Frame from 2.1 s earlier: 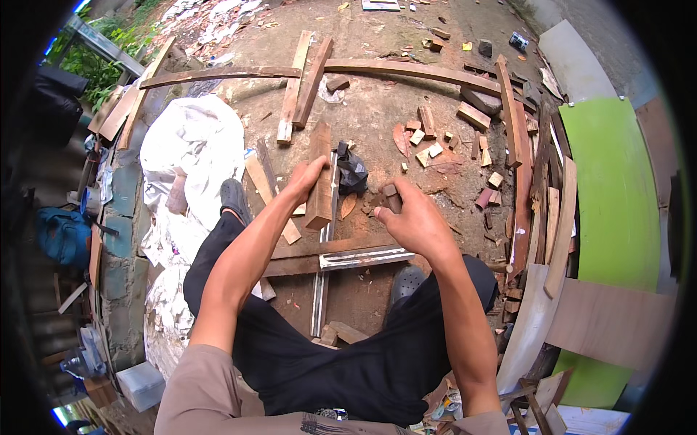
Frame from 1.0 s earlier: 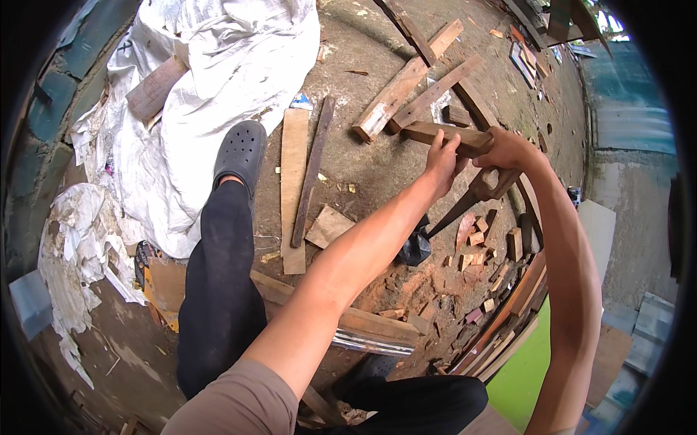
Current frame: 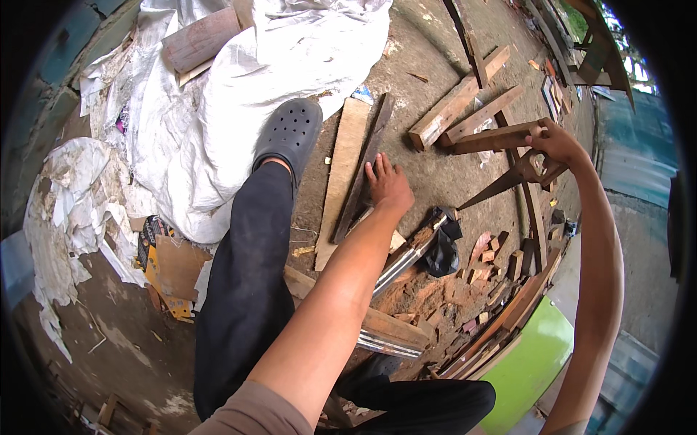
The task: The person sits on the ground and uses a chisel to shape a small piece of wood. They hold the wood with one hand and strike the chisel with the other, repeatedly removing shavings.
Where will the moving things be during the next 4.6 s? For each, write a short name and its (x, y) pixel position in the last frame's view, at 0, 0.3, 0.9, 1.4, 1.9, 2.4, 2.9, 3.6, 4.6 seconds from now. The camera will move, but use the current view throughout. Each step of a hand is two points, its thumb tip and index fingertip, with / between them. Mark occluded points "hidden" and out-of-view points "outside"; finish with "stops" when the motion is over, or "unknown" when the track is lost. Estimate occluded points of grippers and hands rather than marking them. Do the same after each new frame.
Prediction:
dark brown wooden block: (493, 139) (492, 139) (494, 141) (494, 140) (490, 138) (527, 226) (481, 336) (436, 352) (459, 403)
hand saw with wooden handle: (512, 179) (511, 178) (513, 180) (512, 179) (509, 176) (522, 263) (479, 395) (453, 366) (451, 354)
left hand: (408, 190)/(393, 165) (408, 189)/(392, 167) (419, 195)/(398, 177) (420, 194)/(398, 176) (429, 182)/(394, 166) (399, 185)/(381, 182) (476, 268)/(455, 273) (470, 338)/(442, 311) (488, 397)/(489, 362)
right hand: (525, 137)/(535, 128) (529, 143)/(538, 124) (531, 145)/(538, 123) (529, 144)/(536, 121) (521, 141)/(530, 120) (534, 267)/(559, 244) (479, 393)/(518, 383) (447, 370)/(478, 350) (442, 358)/(458, 337)

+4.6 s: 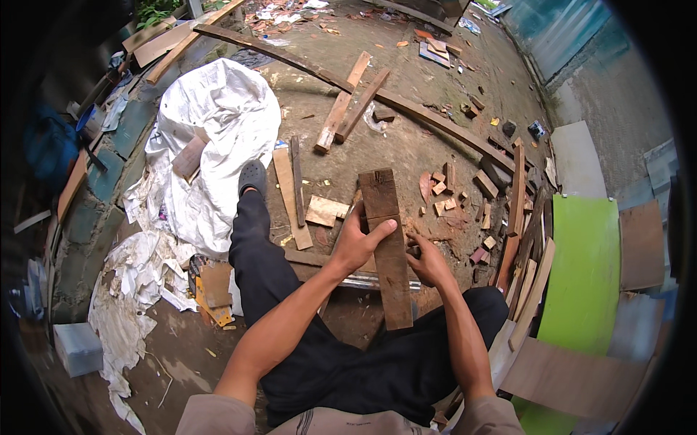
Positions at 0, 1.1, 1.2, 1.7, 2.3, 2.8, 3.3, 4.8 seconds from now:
dark brown wooden block: (388, 248) (369, 257) (366, 256) (359, 243) (357, 231) stops
hand saw with wooden handle: (413, 250) (406, 256) (405, 255) (408, 250) (403, 272) (401, 273) (400, 277) (402, 285)
left hand: (393, 221)/(383, 204) (348, 206)/(386, 211) (346, 204)/(383, 209) (331, 192)/(351, 201) (336, 192)/(341, 197) (344, 188)/(354, 193) (350, 188)/(353, 195) (306, 190)/(352, 199)
right hand: (403, 255)/(409, 234) (397, 262)/(404, 243) (397, 262)/(404, 244) (405, 256)/(404, 243) (388, 281)/(394, 274) (387, 284)/(397, 277) (386, 290)/(391, 282) (384, 306)/(399, 285)

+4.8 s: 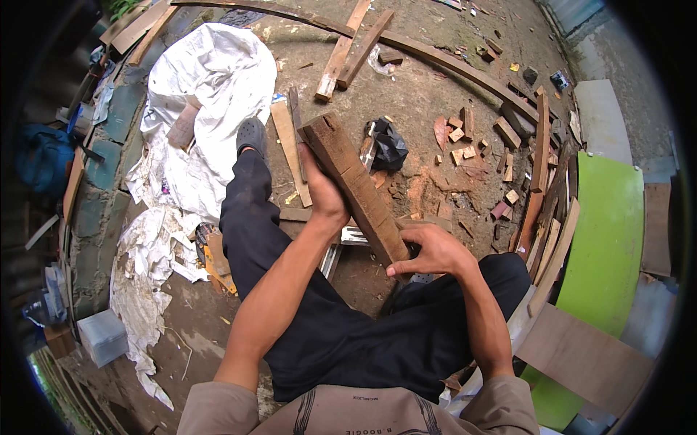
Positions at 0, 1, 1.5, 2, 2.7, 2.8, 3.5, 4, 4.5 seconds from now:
dark brown wooden block: (356, 191) (360, 201) (370, 199) (385, 197) (380, 193) (379, 198) (407, 252) stops
hand saw with wooden handle: (412, 248) (403, 248) (409, 248) (418, 247) (467, 225) (479, 237) (495, 247) (504, 258) (508, 258)
left hand: (292, 146)/(348, 151) (301, 153)/(367, 174) (325, 136)/(364, 141) (403, 186)/(361, 135) (382, 152)/(360, 144) (378, 159)/(359, 154) (417, 238)/(395, 228) (413, 241)/(398, 213) (411, 238)/(396, 217)
right hand: (391, 273)/(409, 248) (386, 275)/(391, 238) (390, 264)/(397, 246) (398, 260)/(406, 243) (478, 239)/(489, 221) (489, 240)/(502, 226) (495, 252)/(503, 238) (503, 258)/(510, 244) (506, 256)/(512, 241)

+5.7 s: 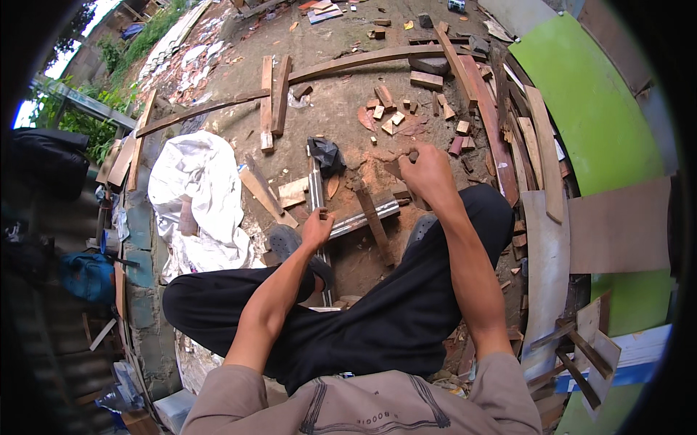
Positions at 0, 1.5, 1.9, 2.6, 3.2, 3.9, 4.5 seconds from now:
hand saw with wooden handle: (401, 170) (390, 200) (371, 221) (369, 234) (379, 232) (379, 226) (403, 229)
left hand: (333, 215)/(324, 209) (370, 207)/(362, 185) (364, 192)/(361, 187) (358, 189)/(359, 186) (365, 190)/(369, 198) (368, 189)/(367, 189) (378, 200)/(362, 183)
right hand: (404, 158)/(412, 154) (418, 235)/(423, 212) (387, 266)/(389, 246) (365, 285)/(381, 257) (378, 276)/(394, 252) (387, 268)/(400, 246) (406, 277)/(421, 256)

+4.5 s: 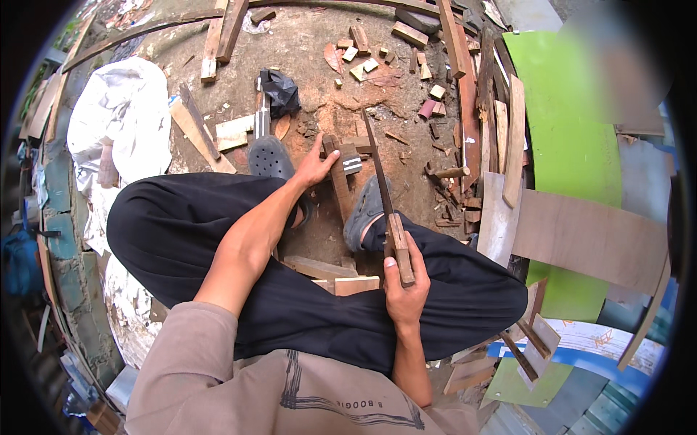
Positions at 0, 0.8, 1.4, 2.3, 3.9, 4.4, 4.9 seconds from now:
hand saw with wooden handle: (387, 202) (370, 196) (360, 210) (353, 198) (350, 200) (347, 184) (347, 178)
left hand: (339, 153)/(321, 130) (333, 155)/(322, 135) (328, 144)/(325, 141) (326, 143)/(321, 140) (332, 156)/(330, 149) (333, 152)/(331, 145) (331, 151)/(330, 145)
right hand: (389, 260)/(404, 236) (376, 247)/(389, 220) (360, 265)/(373, 234) (349, 247)/(361, 218) (357, 247)/(369, 216) (351, 228)/(361, 202) (353, 222)/(360, 190)

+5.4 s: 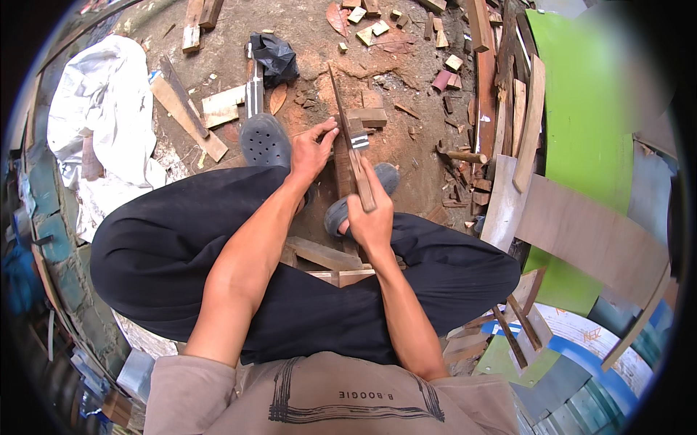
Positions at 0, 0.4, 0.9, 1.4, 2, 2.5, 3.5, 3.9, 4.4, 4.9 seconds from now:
hand saw with wooden handle: (350, 145) (351, 167) (347, 151) (349, 120) (345, 147) (353, 171) (363, 196) (351, 159) (356, 161) (356, 174)
right hand: (356, 196)/(364, 159) (355, 216)/(365, 178) (348, 199)/(360, 161) (350, 177)/(360, 143) (350, 200)/(360, 163) (358, 227)/(369, 186) (375, 249)/(382, 207) (365, 213)/(372, 174) (372, 218)/(375, 179) (373, 229)/(377, 189)

